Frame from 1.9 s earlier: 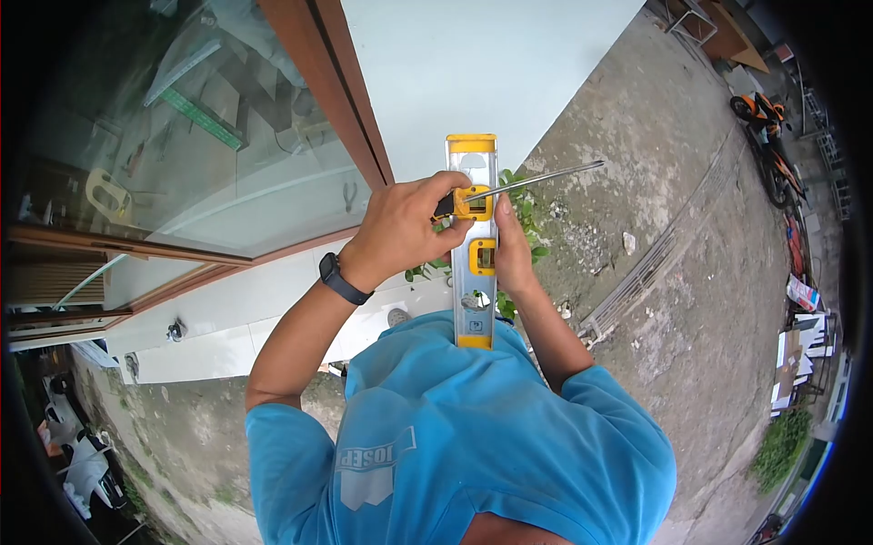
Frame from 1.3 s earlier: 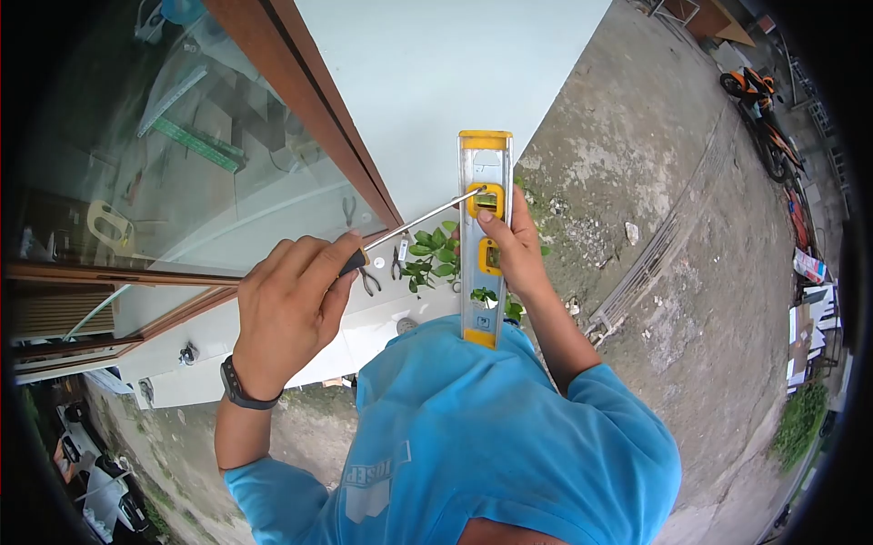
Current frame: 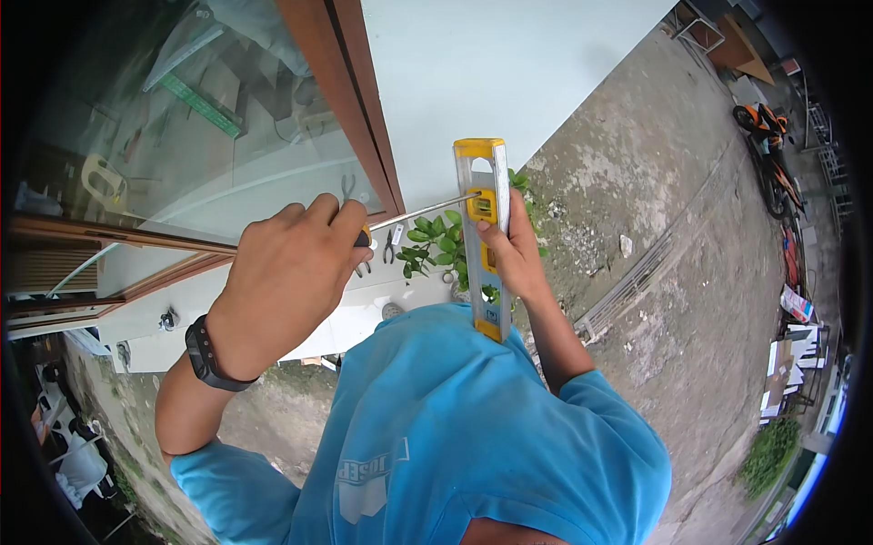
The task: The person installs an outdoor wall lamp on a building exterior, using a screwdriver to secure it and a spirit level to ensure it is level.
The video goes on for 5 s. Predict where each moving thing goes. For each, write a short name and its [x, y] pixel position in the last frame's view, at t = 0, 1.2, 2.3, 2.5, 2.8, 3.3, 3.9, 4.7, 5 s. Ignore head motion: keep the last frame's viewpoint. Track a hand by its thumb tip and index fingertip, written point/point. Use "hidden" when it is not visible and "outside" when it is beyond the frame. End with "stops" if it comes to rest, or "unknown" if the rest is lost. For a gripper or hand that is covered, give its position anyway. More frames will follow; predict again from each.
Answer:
yellow and black screwdriver: [379, 226] [510, 201] [504, 210] [501, 210] [499, 214] stops
left hand: [370, 252]/[348, 229] [481, 221]/[480, 182] [476, 229]/[477, 188] [474, 230]/[473, 190] [471, 232]/[472, 192] [474, 237]/[477, 194] stops
right hand: [483, 223]/[488, 187] [522, 194]/[484, 179] [486, 204]/[475, 194] [483, 206]/[472, 196] [482, 210]/[470, 200] [485, 214]/[475, 201] [485, 215]/[477, 206] [488, 214]/[479, 202] [489, 226]/[485, 202]

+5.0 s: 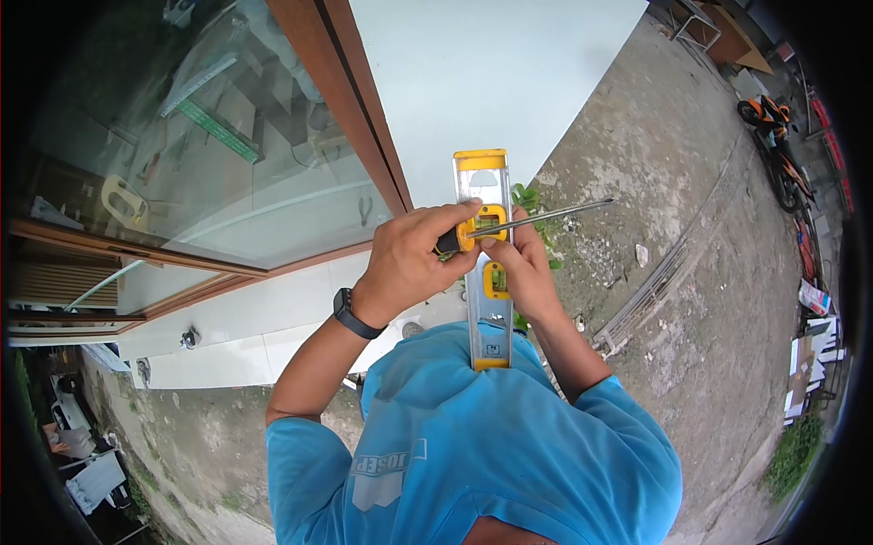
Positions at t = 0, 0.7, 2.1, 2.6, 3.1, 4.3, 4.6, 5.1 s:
silver and yellow spirit level: [486, 260] [504, 252] [502, 250] [504, 251] [505, 256] [497, 265] stops
yellow and black screwdriver: [496, 229] [399, 243] [410, 231] [414, 244] [421, 250] [406, 266] [404, 273] [400, 275]
left hand: [472, 246]/[476, 204] [363, 285]/[373, 237] [369, 264]/[373, 238] [355, 287]/[389, 243] [364, 288]/[391, 246] [365, 293]/[375, 271] [363, 318]/[381, 276] [365, 319]/[373, 289]
right hand: [487, 238]/[483, 215] [504, 220]/[504, 198] [493, 230]/[512, 208] [496, 237]/[513, 210] [496, 241]/[513, 216] [487, 248]/[502, 219] stops

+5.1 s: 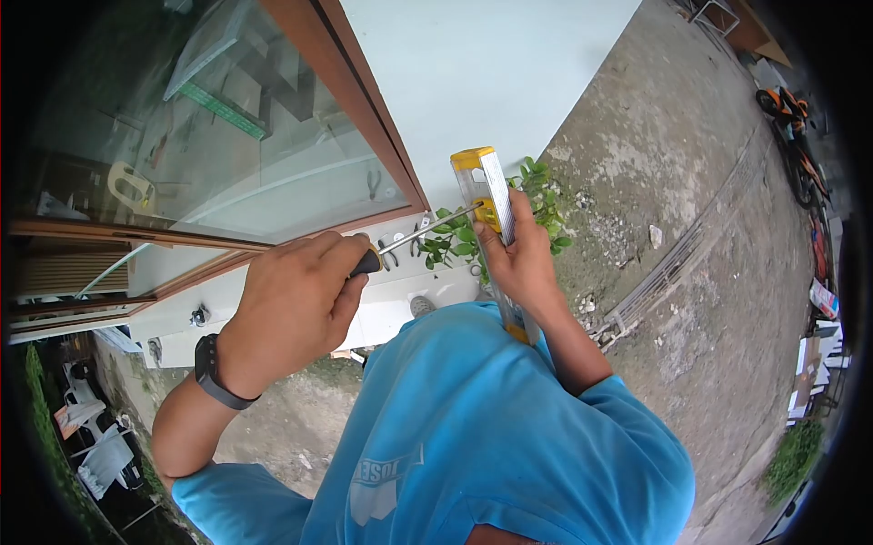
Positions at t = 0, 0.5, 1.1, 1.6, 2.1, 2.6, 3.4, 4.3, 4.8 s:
silver and yellow spirit level: [496, 245] [498, 253] [547, 221] [730, 93] hidden hidden hidden hidden hidden
yellow and black screwdriver: [389, 247] [395, 245] [428, 225] [435, 126] outside outside outside outside outside
left hand: [352, 294]/[361, 261] [357, 279]/[374, 245] [377, 268]/[388, 219] [361, 210]/[351, 129] [235, 94]/[219, 12] [247, 87]/[227, 4] [301, 91]/[257, 12] [306, 83]/[269, 6] unknown
right hand: [483, 223]/[499, 190] [484, 231]/[498, 201] [548, 199]/[555, 149] [761, 61]/[734, 30] unknown

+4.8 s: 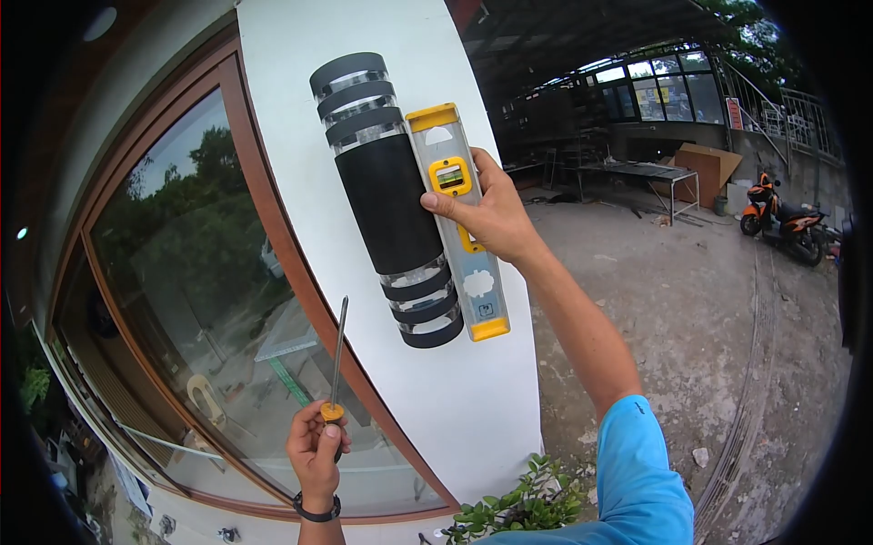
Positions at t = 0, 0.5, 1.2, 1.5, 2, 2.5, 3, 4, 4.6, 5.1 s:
silver and yellow spirit level: [461, 222] [462, 224] [463, 223] [415, 323] [338, 345] [322, 233] [329, 231] [329, 233] [328, 232] [327, 257]
yellow and black screwdriver: [336, 392] [333, 391] [322, 388] [317, 366] [272, 362] [291, 249] [298, 248] [297, 251] [295, 253] [298, 290]
right hand: [419, 202]/[452, 162] [419, 202]/[453, 163] [423, 199]/[458, 162] [389, 307]/[390, 241] [323, 305]/[311, 243] [389, 248]/[407, 178] [429, 242]/[444, 186] [427, 248]/[442, 196] [424, 250]/[439, 198] [404, 311]/[418, 246]

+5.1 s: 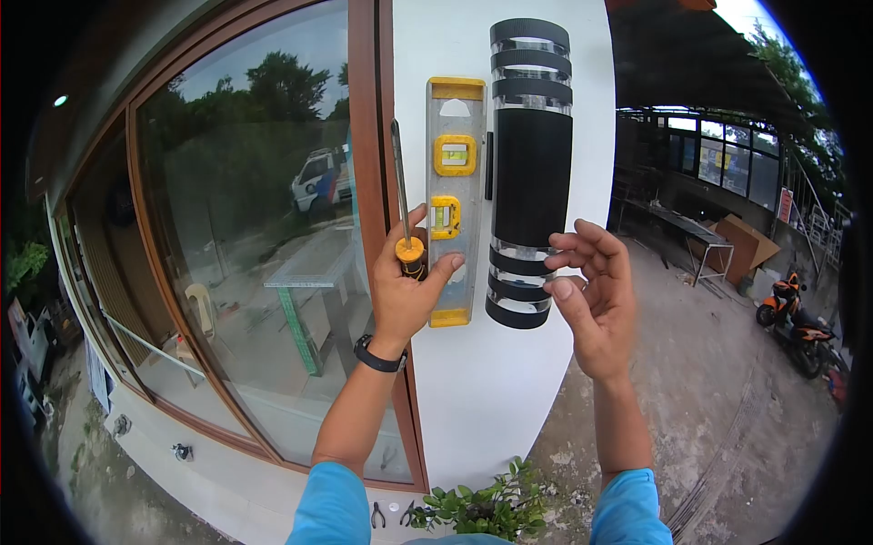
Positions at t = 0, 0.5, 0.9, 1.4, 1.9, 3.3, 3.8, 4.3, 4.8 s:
silver and yellow spirit level: [453, 202] [418, 437] [410, 460] [394, 464] [385, 472] [385, 499] [385, 499] [379, 492] [381, 501]
yellow and black screwdriver: [406, 225] [393, 475] [335, 469] [327, 472] [322, 482] [319, 494] [318, 491] [310, 477] [312, 488]
left hand: [460, 259]/[427, 213] [399, 496]/[383, 459] [317, 485]/[318, 466] [309, 482]/[314, 469] [305, 494]/[306, 484] [309, 503]/[308, 495] [309, 499]/[307, 489] [305, 484]/[301, 477] [307, 494]/[300, 493]
right hand: [556, 285]/[579, 227] [420, 413]/[403, 403] [423, 428]/[389, 429] [395, 443]/[380, 440] [371, 456]/[374, 447] [370, 474]/[371, 477] [375, 471]/[371, 479] [375, 463]/[364, 472] [367, 480]/[366, 477]

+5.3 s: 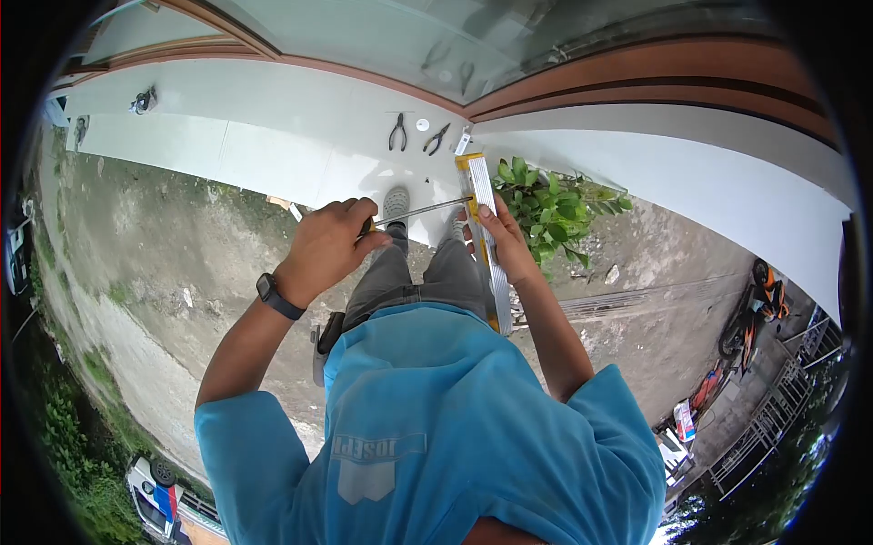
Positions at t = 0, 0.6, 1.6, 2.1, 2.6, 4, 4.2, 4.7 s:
silver and yellow spirit level: [486, 243] [455, 189] [464, 176] [464, 176] [464, 176] hidden hidden hidden
yellow and black screwdriver: [393, 219] [405, 234] [377, 241] [368, 247] [490, 238] [775, 330] [771, 330] [773, 337]
thin metal rod: hidden [400, 112] [400, 112] [410, 120] [577, 191] hidden hidden hidden
left hand: [387, 234]/[370, 218] [403, 242]/[403, 247] [377, 245]/[386, 248] [367, 251]/[377, 251] [472, 262]/[473, 237] [728, 316]/[739, 297] [724, 313]/[735, 294] [731, 316]/[742, 296]
right hand: [482, 208]/[475, 191] [454, 170]/[477, 169] [430, 133]/[433, 129] [411, 129]/[415, 126] [556, 206]/[554, 201] [804, 368]/[811, 353] [800, 372]/[806, 358] [803, 378]/[809, 364]

